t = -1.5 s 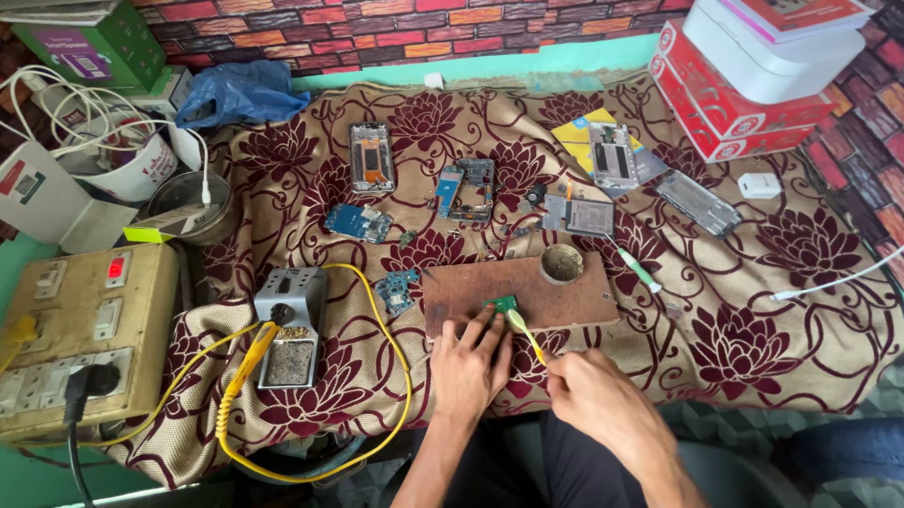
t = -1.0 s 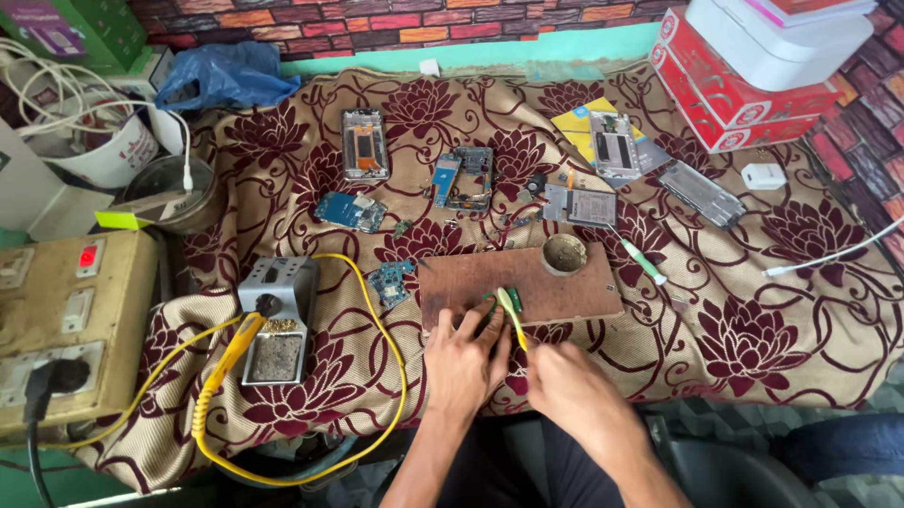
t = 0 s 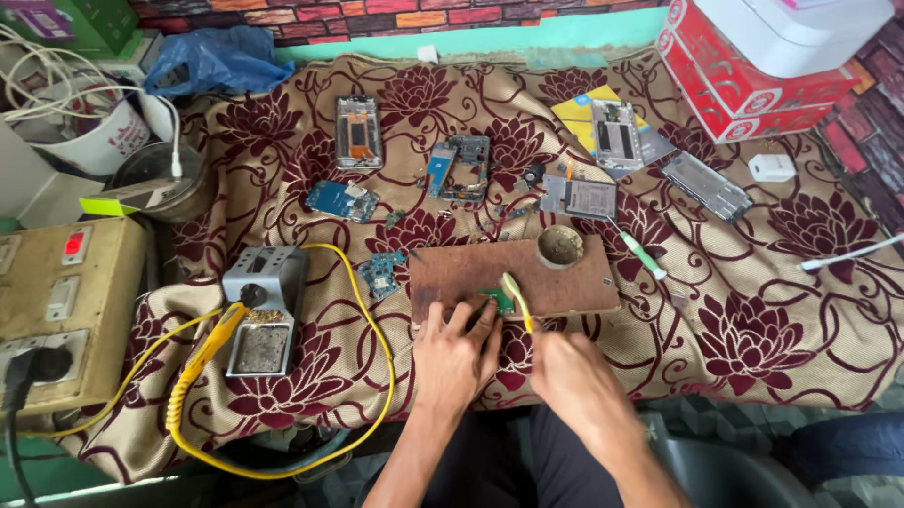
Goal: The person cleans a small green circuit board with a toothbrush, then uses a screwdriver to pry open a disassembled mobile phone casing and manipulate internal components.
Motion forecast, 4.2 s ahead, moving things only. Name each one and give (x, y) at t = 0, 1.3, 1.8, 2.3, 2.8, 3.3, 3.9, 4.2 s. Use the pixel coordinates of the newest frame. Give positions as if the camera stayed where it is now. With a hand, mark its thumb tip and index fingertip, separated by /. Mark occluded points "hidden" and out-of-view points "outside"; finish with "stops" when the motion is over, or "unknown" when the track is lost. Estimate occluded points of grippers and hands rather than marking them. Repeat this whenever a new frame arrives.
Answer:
yellow-green toothbrush: (525, 313) (521, 323) (502, 314) (504, 320) (502, 318) (502, 325) (518, 321) (516, 320)
right hand: (545, 372)/(547, 372) (536, 371)/(545, 379) (527, 365)/(519, 330) (533, 362)/(530, 354) (528, 364)/(526, 356) (526, 361)/(531, 357) (534, 375)/(533, 353) (539, 364)/(545, 370)

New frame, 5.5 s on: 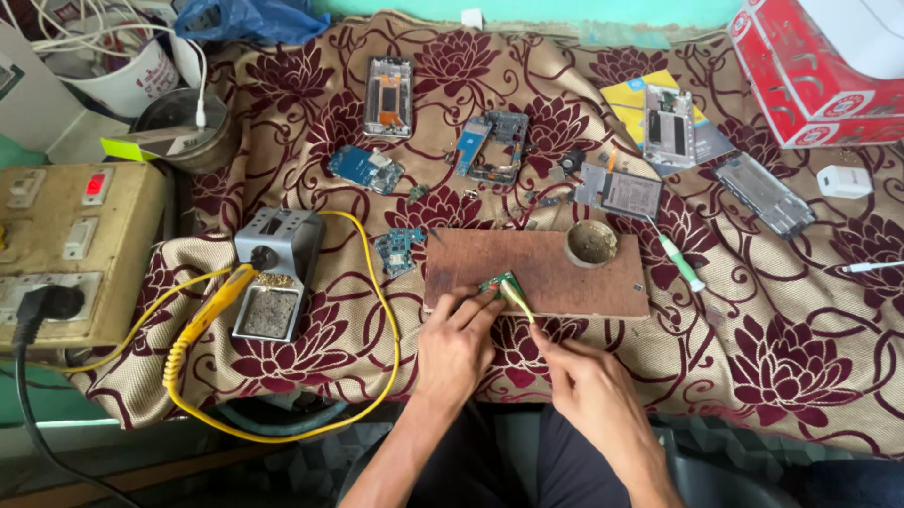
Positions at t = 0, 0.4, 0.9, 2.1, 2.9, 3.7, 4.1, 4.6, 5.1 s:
yellow-green toothbrush: (528, 315) (544, 299) (574, 274) (552, 292) (518, 282) (526, 290) (536, 284) (546, 296) (529, 287)
small green circuit board: (499, 286) (501, 301) (396, 201) (508, 269) (503, 272) (509, 272) stops
left hand: (480, 335)/(498, 298) (478, 330)/(499, 309) (376, 200)/(384, 187) (494, 271)/(495, 254) (497, 290)/(498, 280) stops
right hand: (555, 357)/(536, 320) (566, 338)/(552, 312) (581, 311)/(569, 295) (574, 333)/(567, 298) (548, 339)/(536, 299) (557, 345)/(547, 332) (565, 341)/(559, 331) (573, 346)/(561, 337) (560, 347)/(556, 335)

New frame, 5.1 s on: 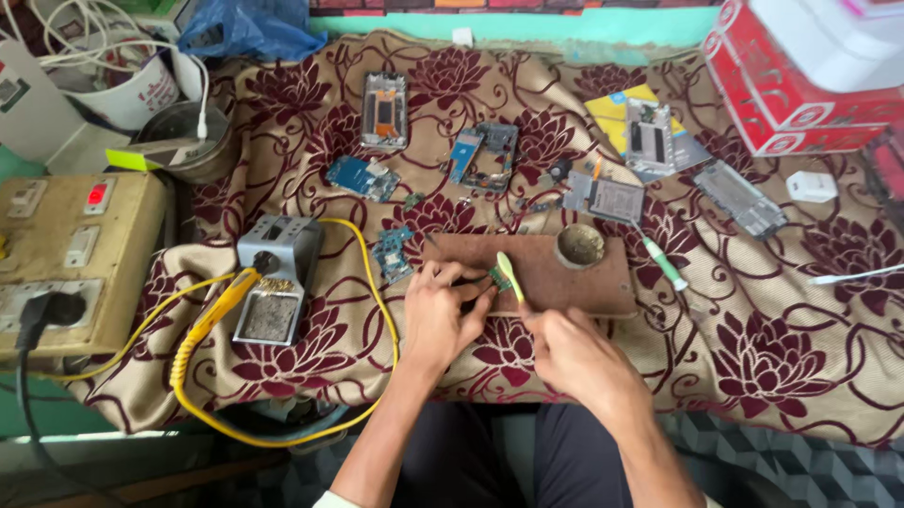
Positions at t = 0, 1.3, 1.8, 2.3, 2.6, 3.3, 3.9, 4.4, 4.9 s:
yellow-green toothbrush: (518, 294) (517, 307) (525, 312) (534, 311) (513, 307) (509, 302) (523, 307) (512, 310) (507, 313)
small green circuit board: (501, 277) (496, 281) (498, 284) (502, 281) (503, 280) (497, 289) (504, 291) stops
right hand: (548, 351)/(545, 339) (540, 342)/(522, 312) (555, 353)/(534, 325) (551, 367)/(538, 344) (542, 369)/(526, 339) (536, 359)/(517, 322) (548, 370)/(529, 347) (529, 369)/(517, 339) (512, 384)/(510, 333)

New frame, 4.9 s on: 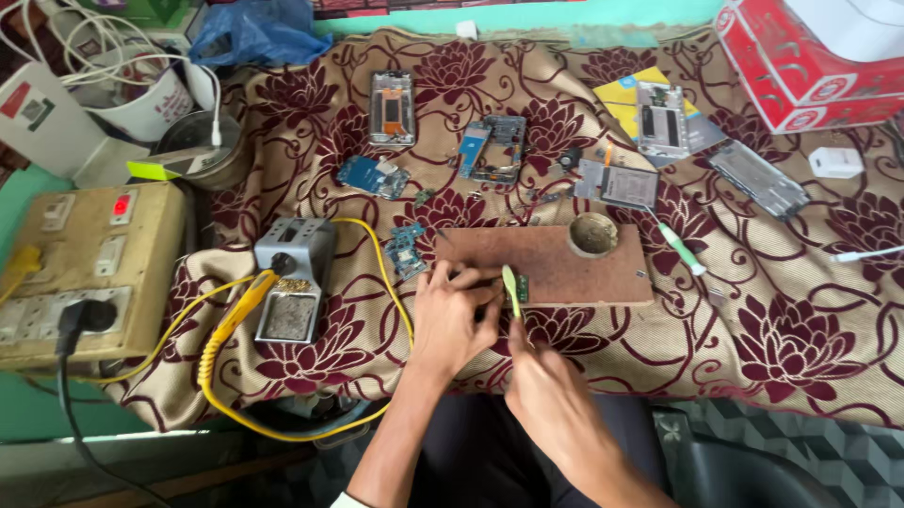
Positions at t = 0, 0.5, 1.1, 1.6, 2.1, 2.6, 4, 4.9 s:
yellow-green toothbrush: (516, 308) (520, 315) (528, 306) (582, 371) (554, 345) (516, 313) (534, 314) (507, 308)
small green circuit board: (516, 288) (514, 282) (508, 284) (490, 290) (503, 290) stops
left hand: (494, 305)/(497, 293) (493, 303)/(496, 291) (491, 304)/(495, 291) (505, 294)/(486, 270) (497, 307)/(490, 286) (485, 303)/(485, 295) (492, 298)/(485, 286) (493, 300)/(486, 288)
right hand: (523, 378)/(519, 327) (530, 377)/(520, 329) (543, 372)/(535, 318) (607, 425)/(599, 372) (573, 391)/(565, 352) (539, 368)/(530, 340) (543, 359)/(535, 327) (537, 361)/(529, 351)

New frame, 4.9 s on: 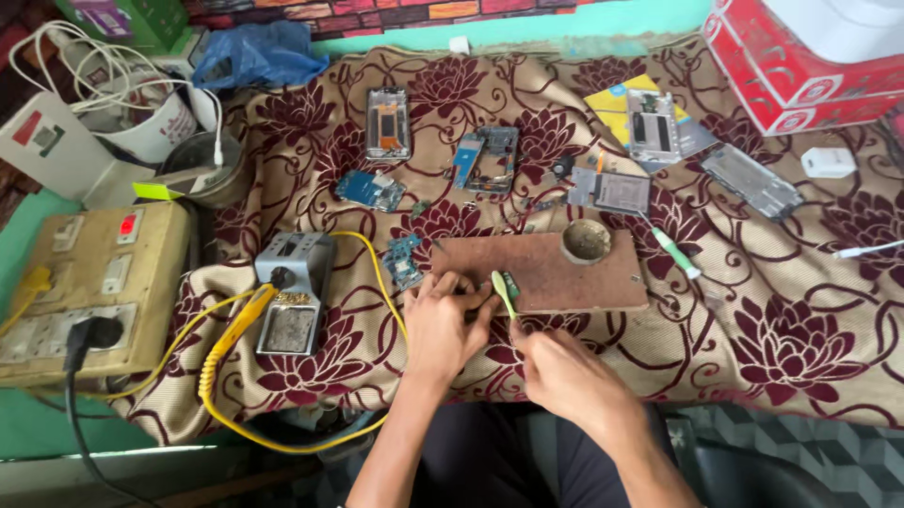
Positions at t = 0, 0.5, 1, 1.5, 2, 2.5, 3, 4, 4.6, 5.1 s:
yellow-green toothbrush: (511, 310) (516, 310) (518, 307) (511, 299) (523, 318) (528, 309) (530, 310) (530, 305) (513, 290) (519, 303)
right hand: (542, 363)/(535, 353) (538, 353)/(523, 326) (540, 352)/(531, 331) (531, 350)/(526, 337) (544, 377)/(524, 335) (549, 362)/(531, 321) (548, 366)/(536, 321) (560, 357)/(541, 311) (536, 346)/(520, 293) (545, 348)/(527, 320)

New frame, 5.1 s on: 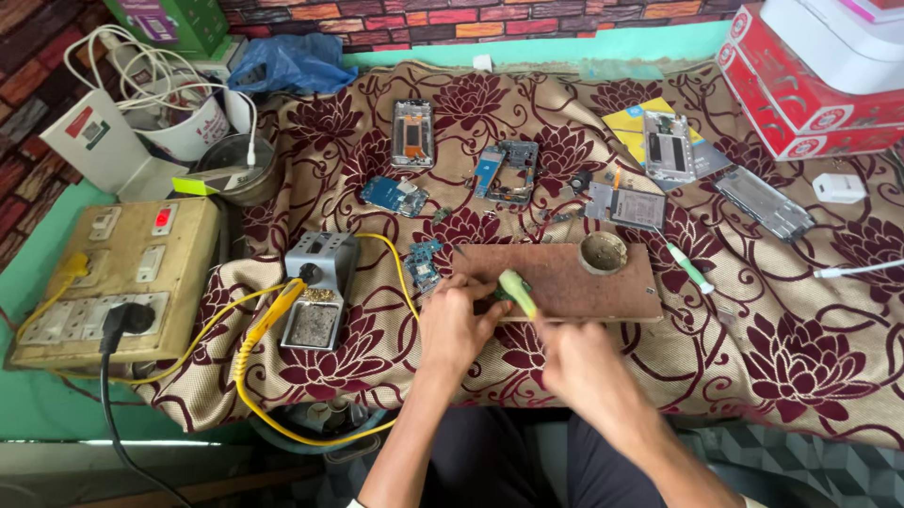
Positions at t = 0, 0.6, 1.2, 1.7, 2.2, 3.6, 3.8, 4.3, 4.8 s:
yellow-green toothbrush: (531, 310) (533, 308) (522, 314) (530, 307) (537, 290) (535, 295) (540, 289) (539, 303) (593, 289)
right hand: (555, 356)/(538, 328) (562, 354)/(539, 316) (559, 344)/(538, 311) (553, 344)/(539, 315) (562, 343)/(544, 313) (561, 343)/(544, 306) (564, 348)/(540, 304) (570, 347)/(547, 304) (606, 337)/(599, 307)

